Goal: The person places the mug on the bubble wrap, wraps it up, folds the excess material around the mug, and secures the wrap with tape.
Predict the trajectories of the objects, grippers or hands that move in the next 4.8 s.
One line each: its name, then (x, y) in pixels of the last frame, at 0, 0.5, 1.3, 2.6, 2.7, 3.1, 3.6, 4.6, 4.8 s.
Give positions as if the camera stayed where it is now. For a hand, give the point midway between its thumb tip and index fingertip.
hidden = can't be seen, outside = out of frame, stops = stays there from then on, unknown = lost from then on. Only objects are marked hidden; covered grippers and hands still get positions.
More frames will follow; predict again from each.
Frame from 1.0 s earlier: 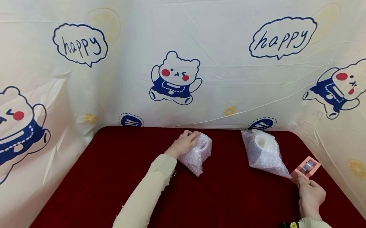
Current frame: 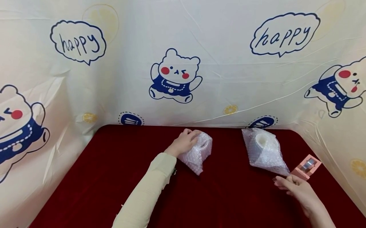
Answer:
strip of clear tape: (274, 181) (239, 158) hidden hidden hidden hidden (200, 133) (205, 134) (204, 134)
right hand: (278, 183) (240, 160) (194, 143) (192, 143) (192, 143) (191, 141) (196, 135) (200, 136) (200, 136)

